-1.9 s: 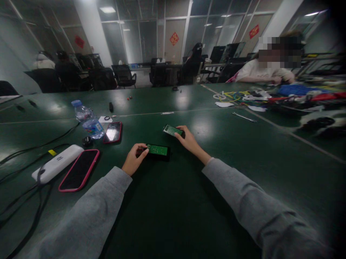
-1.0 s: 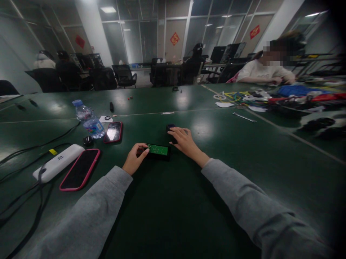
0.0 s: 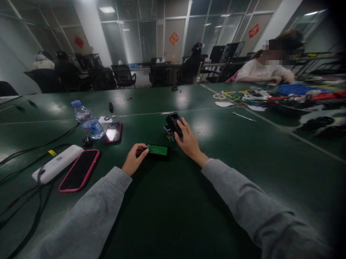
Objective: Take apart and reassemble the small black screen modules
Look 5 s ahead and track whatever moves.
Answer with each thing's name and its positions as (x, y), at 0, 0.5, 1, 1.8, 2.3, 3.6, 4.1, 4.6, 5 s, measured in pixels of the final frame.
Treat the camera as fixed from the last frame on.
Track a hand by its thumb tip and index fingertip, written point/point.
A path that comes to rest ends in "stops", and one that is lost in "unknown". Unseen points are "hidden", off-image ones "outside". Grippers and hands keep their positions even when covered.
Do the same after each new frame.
black plastic module case: (175, 124) (187, 126) (192, 129) stops
green circuit board with screen: (169, 132) (169, 132) (170, 131) (175, 128) stops
black plastic module case: (158, 153) (159, 153) (159, 153) (159, 153) (159, 153) (155, 154) (155, 150) (155, 143) (154, 133)
left hand: (148, 150)/(146, 147) (148, 150)/(146, 148) (148, 150)/(146, 147) (147, 150)/(146, 147) (148, 150)/(146, 147) (148, 150)/(148, 143) (146, 148)/(145, 142) (144, 147)/(142, 140) (144, 147)/(142, 141)
right hand: (177, 134)/(178, 121) (187, 131)/(189, 123) (175, 135)/(174, 125) (172, 137)/(173, 127) (177, 133)/(177, 125) (157, 159)/(157, 148) (157, 154)/(158, 142) (161, 147)/(160, 138) (160, 140)/(154, 127)

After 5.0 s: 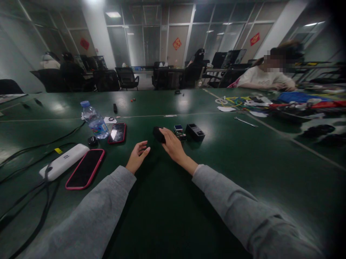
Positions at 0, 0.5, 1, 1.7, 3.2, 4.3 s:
black plastic module case: (159, 135) (160, 133) (160, 132) (160, 131) (145, 134) (147, 133)
left hand: (149, 148)/(147, 142) (149, 148)/(148, 143) (148, 147)/(147, 143) (148, 148)/(148, 143) (152, 147)/(150, 135) (151, 144)/(152, 134)
right hand: (165, 142)/(159, 129) (164, 143)/(156, 135) (160, 146)/(156, 137) (162, 145)/(157, 140) (162, 145)/(160, 136) (160, 143)/(159, 137)

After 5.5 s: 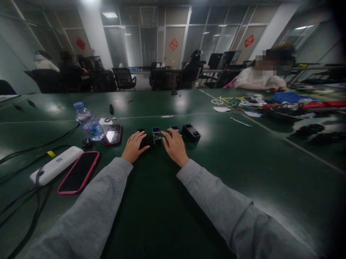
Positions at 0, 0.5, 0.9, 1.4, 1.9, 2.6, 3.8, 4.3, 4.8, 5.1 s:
right hand: (164, 140)/(162, 132) (175, 142)/(174, 135) (174, 144)/(171, 136) (173, 143)/(171, 135) (165, 147)/(162, 141) (164, 149)/(162, 141) (192, 133)/(193, 128) (190, 138)/(192, 130) stops

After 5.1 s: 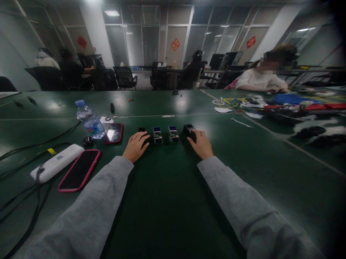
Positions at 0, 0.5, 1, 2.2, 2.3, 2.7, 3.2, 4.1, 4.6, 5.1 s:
black plastic module case: (190, 132) (189, 132) (189, 133) (190, 132) (189, 132) (191, 132) (190, 134) (231, 135) hidden hidden
right hand: (189, 138)/(192, 131) (189, 138)/(192, 131) (188, 139)/(192, 131) (192, 136)/(193, 128) (192, 135)/(192, 129) (195, 133)/(195, 131) (192, 132)/(196, 131) (231, 141)/(239, 133) unknown

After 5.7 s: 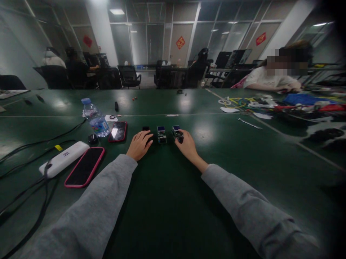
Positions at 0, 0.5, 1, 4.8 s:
right hand: (177, 139)/(178, 130) (180, 134)/(182, 130) (183, 134)/(184, 131) unknown

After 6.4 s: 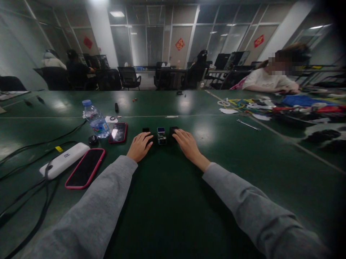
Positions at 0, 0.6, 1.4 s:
right hand: (180, 140)/(172, 135) (176, 142)/(172, 136) (162, 151)/(160, 141)

